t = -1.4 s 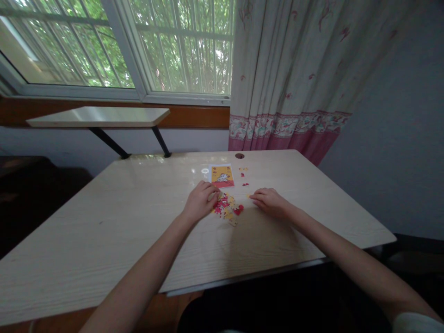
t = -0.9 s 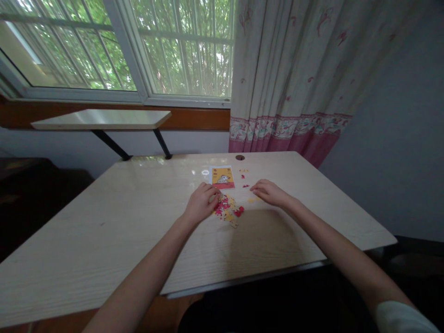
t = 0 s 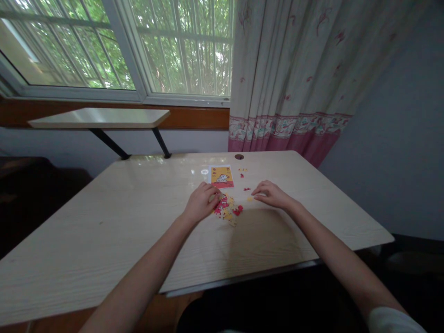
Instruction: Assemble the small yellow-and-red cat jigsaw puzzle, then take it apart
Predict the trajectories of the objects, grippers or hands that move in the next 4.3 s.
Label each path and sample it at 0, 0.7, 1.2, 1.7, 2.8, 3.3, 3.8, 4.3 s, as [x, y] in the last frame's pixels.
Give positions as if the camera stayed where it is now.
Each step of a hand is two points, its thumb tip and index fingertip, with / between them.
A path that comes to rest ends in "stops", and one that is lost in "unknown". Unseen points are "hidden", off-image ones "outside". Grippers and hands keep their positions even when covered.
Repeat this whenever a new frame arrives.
red and black puzzle piece: hidden hidden hidden [222, 197] [234, 197] [238, 193] [257, 179] [255, 182]
left hand: [219, 195]/[220, 196] [219, 196]/[220, 197] [221, 202]/[224, 201] [222, 202]/[225, 200] [235, 199]/[232, 201] [230, 197]/[230, 198] [221, 196]/[222, 195] [222, 197]/[223, 196]
right hand: [254, 196]/[251, 195] [256, 197]/[255, 195] [257, 193]/[255, 193] [257, 194]/[255, 194] [236, 201]/[237, 195] [242, 196]/[242, 190] [260, 183]/[259, 177] [258, 184]/[257, 179]

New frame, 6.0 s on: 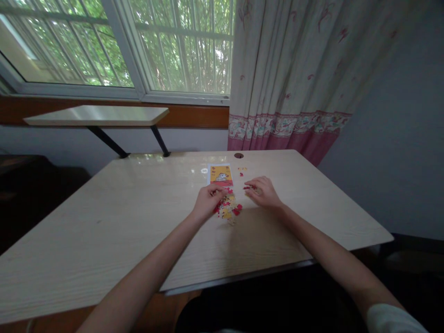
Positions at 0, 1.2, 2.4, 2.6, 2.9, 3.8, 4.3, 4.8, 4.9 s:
pinkish-red puzzle piece: [225, 190] [258, 177] hidden hidden hidden hidden [249, 177] stops
left hand: [227, 192]/[226, 194] [217, 189]/[217, 192] stops
right hand: [246, 191]/[245, 185] [261, 180]/[261, 177] [249, 178]/[247, 176] [247, 179]/[245, 176] [246, 178]/[245, 175] [245, 184]/[242, 179] [254, 178]/[252, 177] [249, 191]/[245, 190] [249, 192]/[246, 190]

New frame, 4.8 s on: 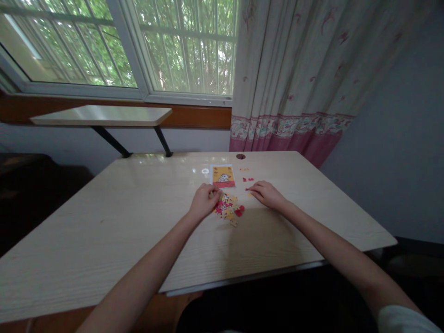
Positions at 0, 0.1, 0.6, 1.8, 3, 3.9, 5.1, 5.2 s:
yellow puzzle piece with red spot: hidden hidden hidden hidden [227, 195] [230, 193] [237, 193] [237, 193]
left hand: [220, 191]/[219, 195] [220, 191]/[219, 195] [219, 191]/[219, 194] [219, 192]/[219, 194] [229, 196]/[229, 194] [229, 194]/[230, 194] [234, 199]/[236, 191] [234, 199]/[236, 191]
right hand: [251, 192]/[248, 191] [251, 193]/[248, 191] [253, 196]/[248, 193] [260, 199]/[256, 195] [258, 192]/[258, 193] [244, 196]/[243, 194] [241, 198]/[238, 190] [241, 199]/[238, 190]

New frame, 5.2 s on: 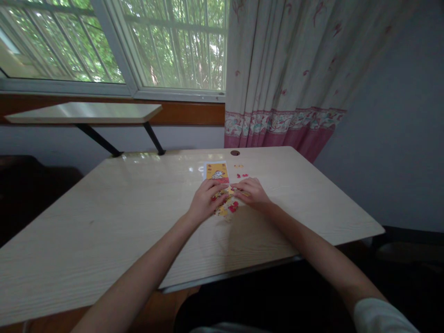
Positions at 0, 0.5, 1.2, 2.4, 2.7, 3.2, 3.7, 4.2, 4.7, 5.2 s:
yellow puzzle piece with red spot: [230, 190] [229, 191] [231, 190] [252, 165] [246, 166] stops
pale yellow puzzle piece: hidden hidden hidden hidden hidden hidden hidden [209, 192] [216, 187] [227, 187]
left hand: [226, 195]/[228, 188] [225, 195]/[226, 188] [225, 194]/[226, 186] [212, 193]/[214, 194] [212, 195]/[215, 195] [213, 195]/[216, 194] [213, 195]/[216, 195] [213, 195]/[214, 195] [217, 187]/[214, 189] [223, 190]/[223, 188]
right hand: [233, 195]/[231, 187] [234, 195]/[231, 187] [235, 193]/[234, 186] [251, 165]/[252, 163] [248, 166]/[248, 164] [248, 167]/[248, 164] [249, 166]/[247, 165] [249, 165]/[247, 164] [226, 188]/[227, 183] [230, 190]/[229, 185]

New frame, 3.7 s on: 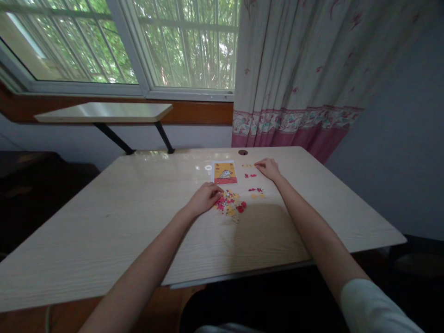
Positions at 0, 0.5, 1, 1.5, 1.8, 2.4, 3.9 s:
pale yellow puzzle piece: hidden [217, 192] [225, 187] [236, 187] [236, 188] [236, 189] [272, 195]
left hand: [221, 195]/[224, 195] [221, 194]/[222, 194] [226, 186]/[223, 189] [232, 190]/[232, 188] [231, 192]/[233, 185] [232, 193]/[234, 187] [221, 195]/[223, 195]
right hand: [257, 166]/[255, 165] [257, 165]/[256, 163] [235, 188]/[236, 182] [239, 190]/[238, 185] [238, 192]/[237, 186] [238, 194]/[237, 187] [274, 198]/[273, 195]

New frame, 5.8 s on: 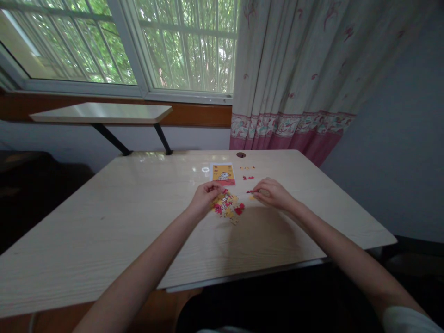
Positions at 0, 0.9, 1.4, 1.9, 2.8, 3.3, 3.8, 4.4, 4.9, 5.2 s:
bright pink-red puzzle piece: hidden [233, 193] [234, 198] [233, 194] [257, 172] [259, 177] stops
red patterned puzzle piece: hidden hidden hidden hidden hidden [215, 202] [215, 200] [226, 193] [230, 192] [231, 193]
right hand: [258, 193]/[257, 193] [235, 194]/[233, 194] [236, 196]/[235, 197] [234, 198]/[235, 192] [260, 176]/[259, 171] [261, 178]/[260, 176] [262, 178]/[259, 178] [256, 179]/[253, 178] [231, 198]/[234, 193] [232, 196]/[233, 192]

